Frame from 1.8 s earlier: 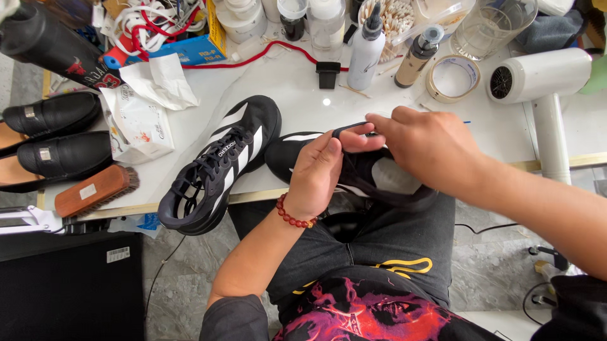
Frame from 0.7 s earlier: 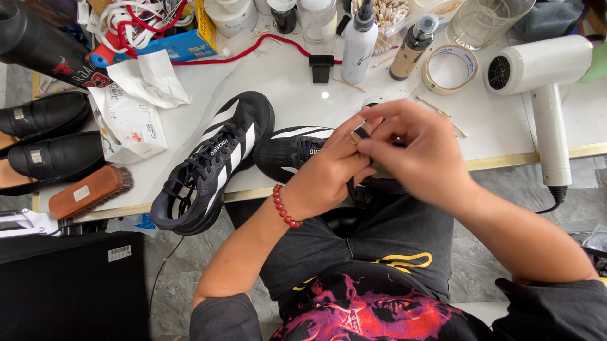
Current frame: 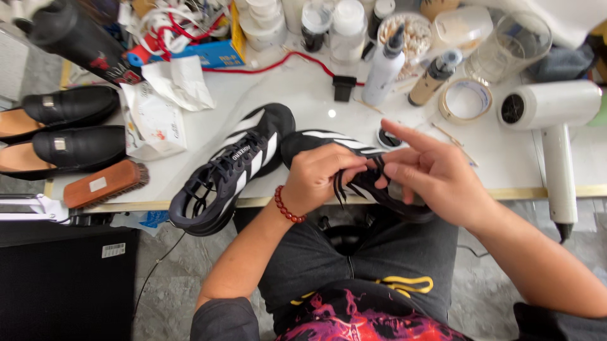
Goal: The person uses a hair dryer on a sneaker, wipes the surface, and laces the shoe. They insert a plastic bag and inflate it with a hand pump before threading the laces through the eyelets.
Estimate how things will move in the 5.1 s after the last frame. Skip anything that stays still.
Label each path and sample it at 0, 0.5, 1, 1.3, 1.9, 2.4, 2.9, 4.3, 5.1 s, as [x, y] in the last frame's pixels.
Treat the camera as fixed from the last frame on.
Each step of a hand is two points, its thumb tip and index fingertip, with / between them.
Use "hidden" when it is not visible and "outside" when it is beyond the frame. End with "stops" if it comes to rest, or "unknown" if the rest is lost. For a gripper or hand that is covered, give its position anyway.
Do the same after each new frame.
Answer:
black Adizero sneaker with white stripes: [357, 174] [358, 173] [362, 173] [362, 173] [370, 176] [372, 168] [386, 168] [383, 179] [375, 185]
left hand: [361, 170]/[361, 159] [326, 162]/[340, 156] [373, 186]/[361, 176] [379, 174]/[371, 152] [378, 164]/[392, 165] [378, 166]/[388, 153] [371, 163]/[392, 159] [374, 175]/[385, 178] [364, 185]/[375, 163]
right hand: [392, 168]/[384, 123] [390, 163]/[373, 129] [418, 141]/[388, 128] [440, 130]/[387, 120] [407, 135]/[397, 124] [428, 121]/[423, 115] [438, 183]/[413, 164] [422, 174]/[401, 153] [423, 200]/[409, 181]

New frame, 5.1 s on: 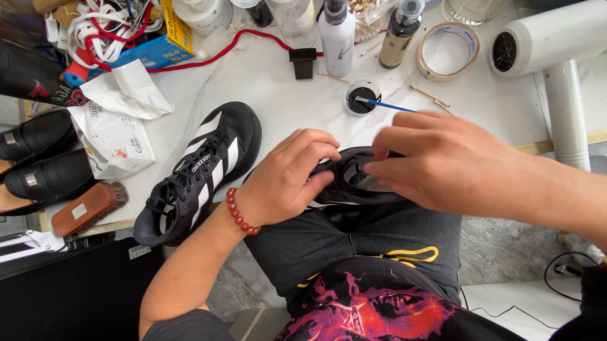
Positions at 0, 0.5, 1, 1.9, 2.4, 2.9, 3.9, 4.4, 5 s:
black Adizero sneaker with white stripes: [340, 182] [328, 183] [332, 183] [330, 181] [329, 181] [334, 180] [345, 196] [341, 190] [348, 191]
left hand: [330, 182]/[335, 158] [339, 210]/[323, 158] [348, 211]/[317, 165] [347, 208]/[315, 164] [348, 209]/[312, 164] [350, 214]/[325, 154] [336, 172]/[357, 168] [340, 165]/[344, 161] [340, 174]/[339, 169]
right hand: [392, 193]/[373, 175] [347, 184]/[343, 173] [352, 190]/[364, 180] [333, 187]/[348, 175] [336, 188]/[341, 155] [362, 196]/[358, 181] [364, 181]/[358, 167] [371, 192]/[375, 191] [371, 177]/[373, 163]

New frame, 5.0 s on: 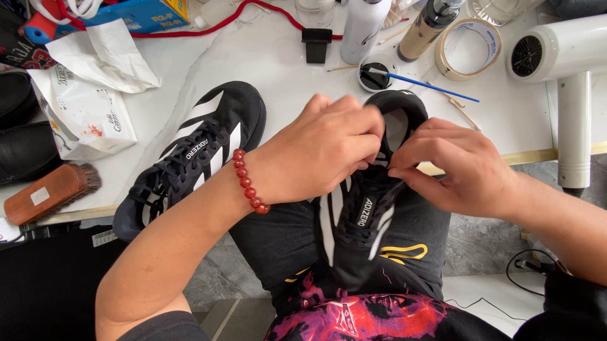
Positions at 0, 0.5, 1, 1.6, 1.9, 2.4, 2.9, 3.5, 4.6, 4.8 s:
black Adizero sneaker with white stripes: [368, 188] [365, 190] [355, 189] [357, 188] [352, 188] [347, 177] [349, 169] [351, 174] [347, 174] [346, 170]
left hand: [359, 168]/[360, 162] [358, 177]/[360, 172] [338, 203]/[347, 202] [337, 215]/[348, 216] [334, 209]/[344, 206] [357, 179]/[355, 160] [369, 166]/[363, 162] [367, 169]/[358, 164] [366, 146]/[359, 133] [366, 157]/[357, 147]
right hand: [395, 174]/[403, 159] [399, 193]/[386, 180] [379, 218]/[366, 184] [395, 187]/[368, 167] [392, 190]/[372, 176] [385, 166]/[390, 158] [390, 164]/[387, 149] [393, 166]/[386, 145] [380, 151]/[379, 130] [385, 147]/[386, 131]

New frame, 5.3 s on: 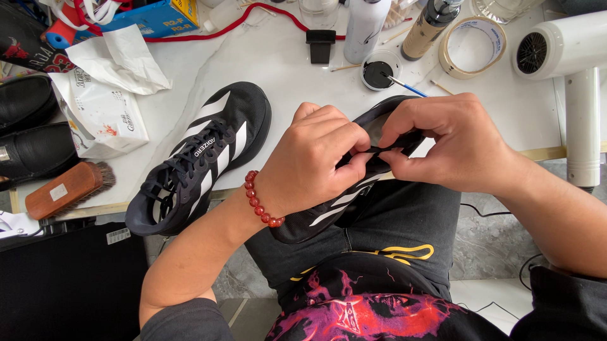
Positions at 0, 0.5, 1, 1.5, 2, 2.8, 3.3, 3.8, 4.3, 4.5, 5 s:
black Adizero sneaker with white stripes: [351, 174] [353, 174] [351, 175] [352, 173] [353, 179] [354, 183] [354, 188] [346, 184] [354, 185] [353, 184] [361, 180]
left hand: [362, 158]/[357, 153] [355, 154]/[357, 141] [362, 142]/[374, 130] [363, 137]/[365, 124] [361, 138]/[357, 143] [351, 169]/[361, 175] [348, 185]/[363, 185] [360, 210]/[353, 141] [364, 217]/[355, 139] [364, 216]/[349, 143] [350, 240]/[331, 160]
right hand: [388, 157]/[391, 143] [405, 143]/[399, 129] [404, 147]/[393, 140] [400, 151]/[384, 142] [405, 151]/[396, 145] [428, 177]/[393, 162] [402, 180]/[393, 180] [378, 189]/[379, 171] [373, 194]/[391, 191] [366, 194]/[386, 192] [379, 210]/[394, 197]

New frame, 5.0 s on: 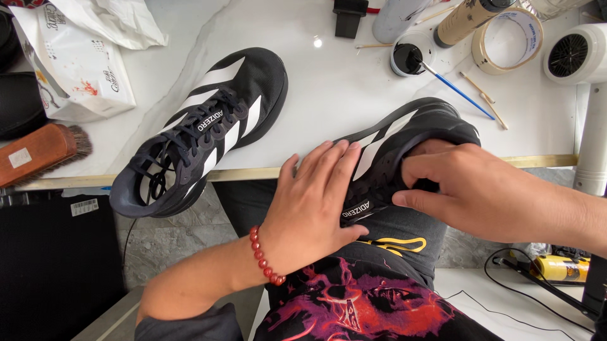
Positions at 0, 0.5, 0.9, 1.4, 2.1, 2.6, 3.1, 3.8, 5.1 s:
black Adizero sneaker with white stripes: [379, 169] [374, 169] [371, 168] [375, 172] [375, 168] [370, 168] [370, 164] [385, 169] [394, 164]
left hand: [359, 231]/[352, 145] [352, 220]/[333, 150] [351, 221]/[329, 150] [344, 216]/[331, 147] [347, 216]/[333, 150] [348, 216]/[332, 150] [350, 210]/[328, 145] [393, 160]/[406, 150] [391, 156]/[401, 156]
right hand: [397, 203]/[411, 190] [399, 199]/[413, 190] [400, 203]/[411, 198] [436, 188]/[421, 176] [410, 176]/[403, 157] [420, 172]/[405, 163] [408, 172]/[409, 160] [426, 174]/[417, 159] [437, 185]/[429, 178]

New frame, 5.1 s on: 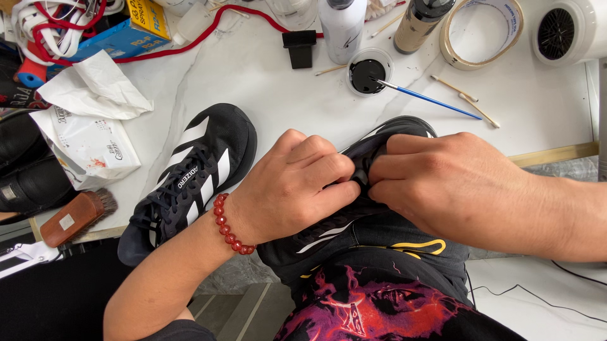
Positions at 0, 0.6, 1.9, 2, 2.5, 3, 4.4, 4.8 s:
black Adizero sneaker with white stripes: [351, 194] [337, 217] [322, 235] [326, 258] [327, 282] [325, 268] [318, 250] [305, 234]
left hand: [341, 190]/[350, 189] [342, 200]/[350, 195] [286, 295]/[209, 246] [288, 308]/[208, 278] [306, 334]/[230, 329] [311, 329]/[239, 334] [297, 309]/outside [288, 305]/[197, 297]
right hand: [403, 208]/[393, 201] [385, 209]/[379, 195] [414, 240]/[415, 211] [421, 257]/[417, 227] [405, 265]/[397, 261] [401, 249]/[405, 244] [392, 217]/[390, 229] [450, 202]/[464, 115]

